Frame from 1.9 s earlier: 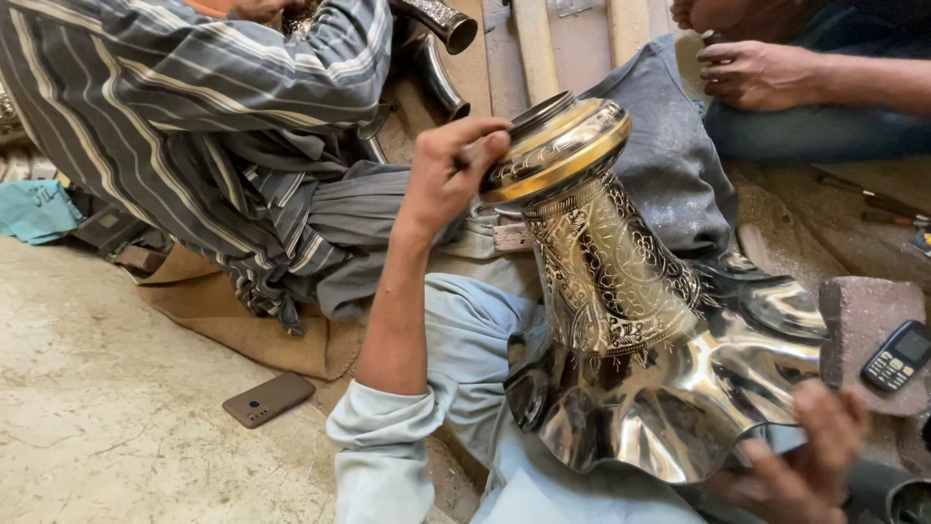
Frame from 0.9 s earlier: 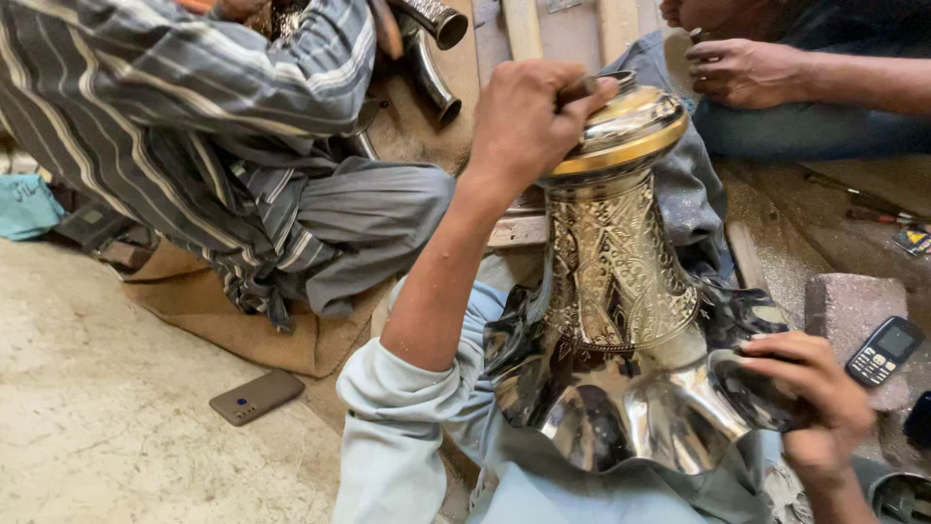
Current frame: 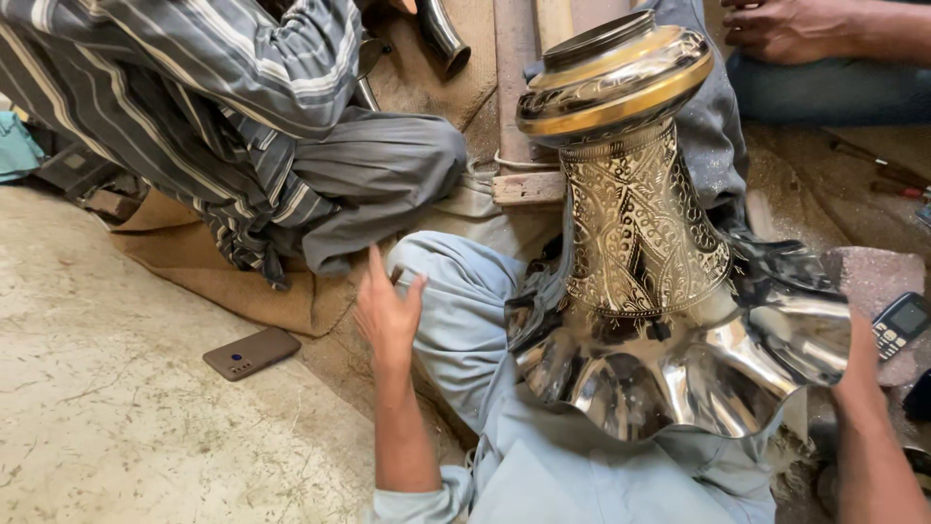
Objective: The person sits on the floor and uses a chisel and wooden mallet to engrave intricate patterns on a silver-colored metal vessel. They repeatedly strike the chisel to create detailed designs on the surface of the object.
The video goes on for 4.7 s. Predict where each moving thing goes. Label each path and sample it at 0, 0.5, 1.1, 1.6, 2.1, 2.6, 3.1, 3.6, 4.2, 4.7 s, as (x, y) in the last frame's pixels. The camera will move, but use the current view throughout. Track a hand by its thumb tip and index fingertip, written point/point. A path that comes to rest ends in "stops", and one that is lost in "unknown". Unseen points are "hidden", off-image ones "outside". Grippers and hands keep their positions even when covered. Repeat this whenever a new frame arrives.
small metal chisel: (396, 274) (517, 261) (618, 266) (634, 268) (625, 283) (628, 283) hidden hidden (628, 274) (629, 284)
flat wooden mallet stick: (762, 215) (762, 215) (745, 202) (731, 190) (690, 231) (714, 236) (710, 251) (704, 245) (735, 188) (677, 235)
left hand: (422, 274)/(370, 239) (523, 265)/(526, 255) (652, 290)/(637, 256) (658, 294)/(645, 262) (654, 294)/(632, 280) (654, 294)/(635, 282) (650, 299)/(631, 282) (654, 297)/(632, 287) (652, 298)/(635, 270) (660, 295)/(637, 279)
right hand: (812, 301)/(811, 298) (789, 279)/(789, 271) (872, 268)/(856, 250) (883, 246)/(851, 226) (885, 263)/(840, 227) (896, 280)/(853, 236) (897, 271)/(855, 243) (930, 277)/(862, 226) (887, 257)/(835, 218) (833, 254)/(800, 220)

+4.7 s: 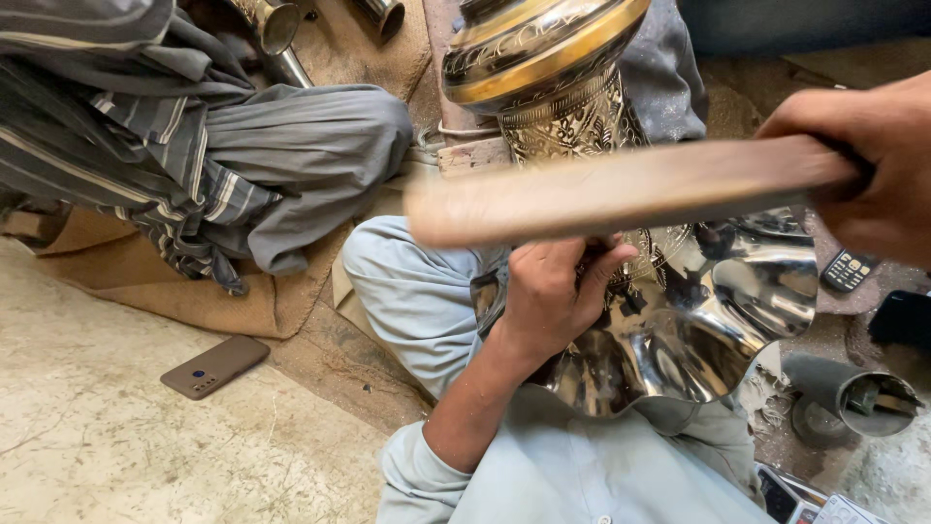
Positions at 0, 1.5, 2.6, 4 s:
small metal chisel: (599, 243) (616, 226) (597, 237) hidden
flat wooden mallet stick: (640, 189) (685, 128) (707, 178) (701, 182)
left hand: (631, 251)/(607, 238) (635, 245)/(622, 210) (634, 249)/(609, 233) (623, 253)/(596, 236)
right hand: (796, 187)/(763, 157) (816, 167)/(779, 149) (862, 183)/(814, 167) (839, 198)/(789, 169)

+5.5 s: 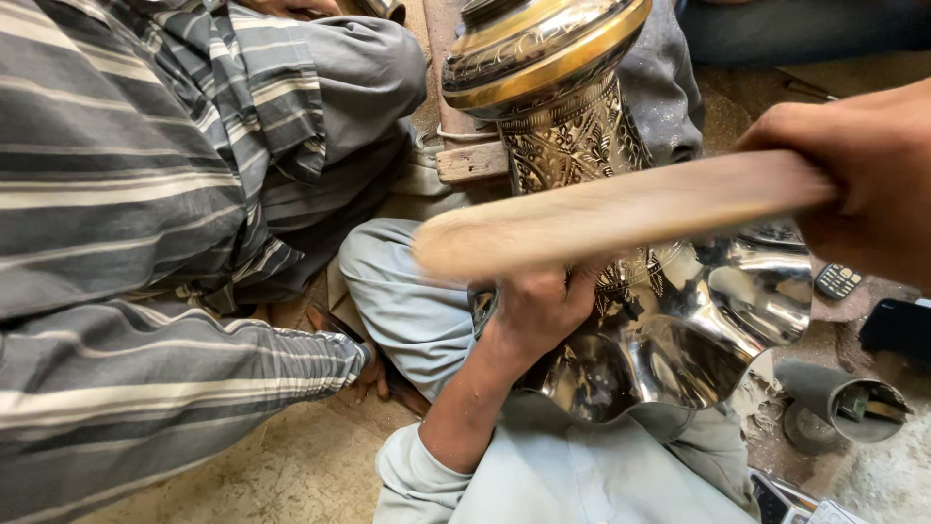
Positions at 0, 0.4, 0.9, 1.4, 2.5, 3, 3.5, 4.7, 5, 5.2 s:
flat wooden mallet stick: (633, 213) (648, 210) (685, 157) (717, 224) (723, 191) (702, 192) (725, 182) (714, 175) (686, 181) (681, 171)
left hand: (614, 247)/(609, 234) (614, 249)/(599, 231) (617, 250)/(594, 231) (597, 255)/(597, 235) (614, 240)/(608, 229) (619, 241)/(602, 226) (620, 246)/(588, 233) (622, 240)/(596, 231) (623, 243)/(597, 222) (623, 242)/(594, 223)
right hand: (824, 199)/(782, 161) (798, 206)/(760, 183) (851, 202)/(802, 164) (878, 198)/(815, 164) (871, 183)/(810, 164) (857, 185)/(807, 161) (859, 193)/(810, 166) (833, 198)/(791, 165) (848, 189)/(802, 162) (858, 195)/(822, 167)

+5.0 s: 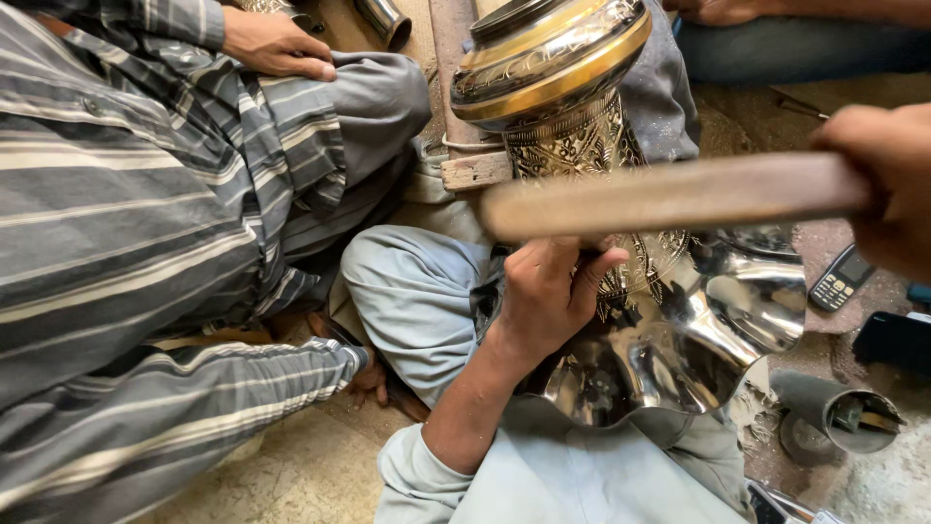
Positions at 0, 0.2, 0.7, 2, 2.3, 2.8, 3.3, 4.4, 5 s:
small metal chisel: (591, 245) (589, 238) hidden (590, 237) (584, 237) (541, 232) (556, 218) (544, 236) hidden
flat wooden mallet stick: (684, 194) (678, 184) (683, 199) (672, 182) (804, 135) (637, 138) (594, 133) (593, 185) (515, 249)
left hand: (622, 253)/(597, 233) (622, 252)/(594, 233) (620, 250)/(597, 236) (616, 255)/(589, 236) (614, 242)/(586, 228) (582, 226)/(551, 222) (591, 211)/(562, 197) (569, 221)/(543, 208) (585, 246)/(558, 224)
right hand: (840, 205)/(796, 177) (850, 210)/(815, 183) (847, 204)/(800, 172) (845, 204)/(813, 172) (846, 221)/(825, 192) (763, 156)/(778, 131) (738, 110)/(761, 78) (756, 184)/(729, 132) (754, 199)/(703, 157)

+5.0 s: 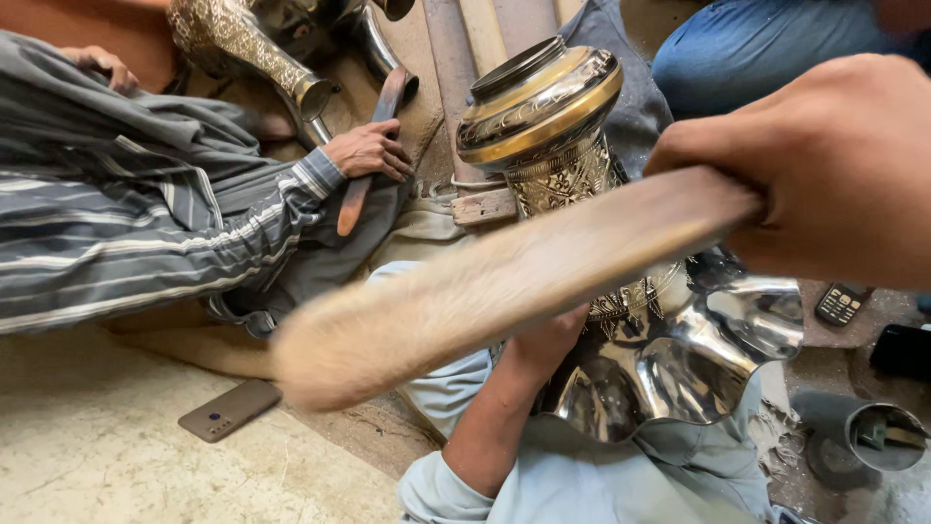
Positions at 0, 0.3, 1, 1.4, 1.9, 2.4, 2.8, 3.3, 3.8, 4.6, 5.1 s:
flat wooden mallet stick: (524, 279) (541, 218) (553, 216) (501, 193) (596, 231) (575, 247) (559, 251) (606, 223) (536, 227) (532, 204) (571, 251)
left hand: (591, 273)/(564, 253) (575, 249)/(547, 240) (575, 246)/(551, 234) (582, 247)/(554, 246) (566, 258)/(547, 238) (572, 273)/(569, 250) (566, 271)/(558, 255) (576, 259)/(549, 247) (574, 259)/(551, 245) (581, 259)/(549, 254) (573, 274)/(558, 257)
right hand: (750, 221)/(697, 184) (719, 198)/(677, 159) (734, 201)/(686, 166) (726, 206)/(673, 161) (758, 201)/(700, 157) (773, 202)/(716, 161) (756, 217)/(697, 167) (757, 213)/(705, 165) (742, 206)/(685, 162) (718, 206)/(671, 170) (768, 199)/(716, 166)

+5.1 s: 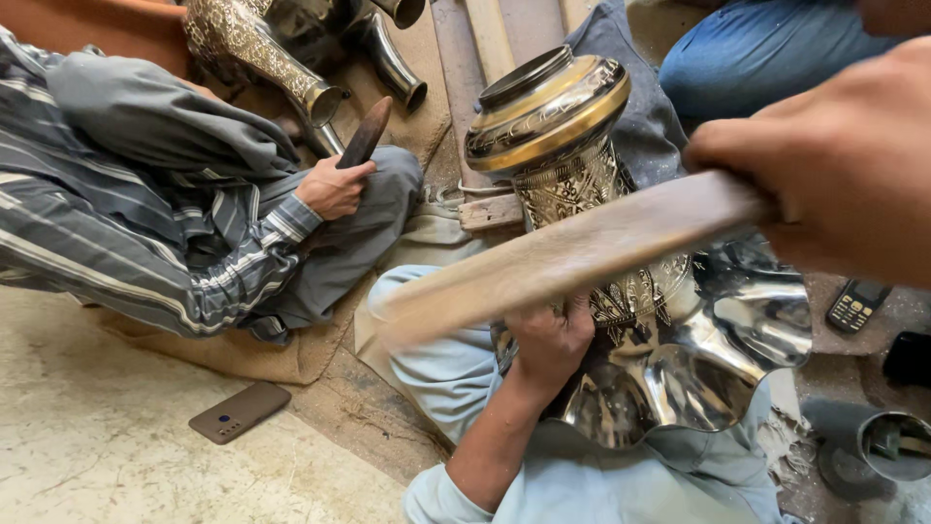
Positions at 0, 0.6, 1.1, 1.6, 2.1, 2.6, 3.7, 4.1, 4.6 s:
small metal chisel: hidden hidden (554, 276) hidden hidden hidden (592, 234) (629, 219) (615, 224)
flat wooden mallet stick: (579, 255) (583, 232) (579, 210) (590, 262) (619, 225) (645, 234) (796, 187) (906, 263) (752, 221)
left hand: (581, 279)/(566, 261) (588, 268)/(559, 258) (588, 270)/(559, 263) (576, 281)/(566, 265) (589, 272)/(557, 266) (584, 271)/(565, 258) (608, 243)/(596, 226) (630, 246)/(632, 206) (625, 243)/(624, 207)
right hand: (778, 204)/(726, 170) (787, 207)/(721, 169) (738, 210)/(697, 168) (807, 208)/(748, 181) (773, 194)/(723, 162) (803, 189)/(748, 162) (790, 240)/(806, 229) (853, 256)/(861, 286) (839, 225)/(852, 241)

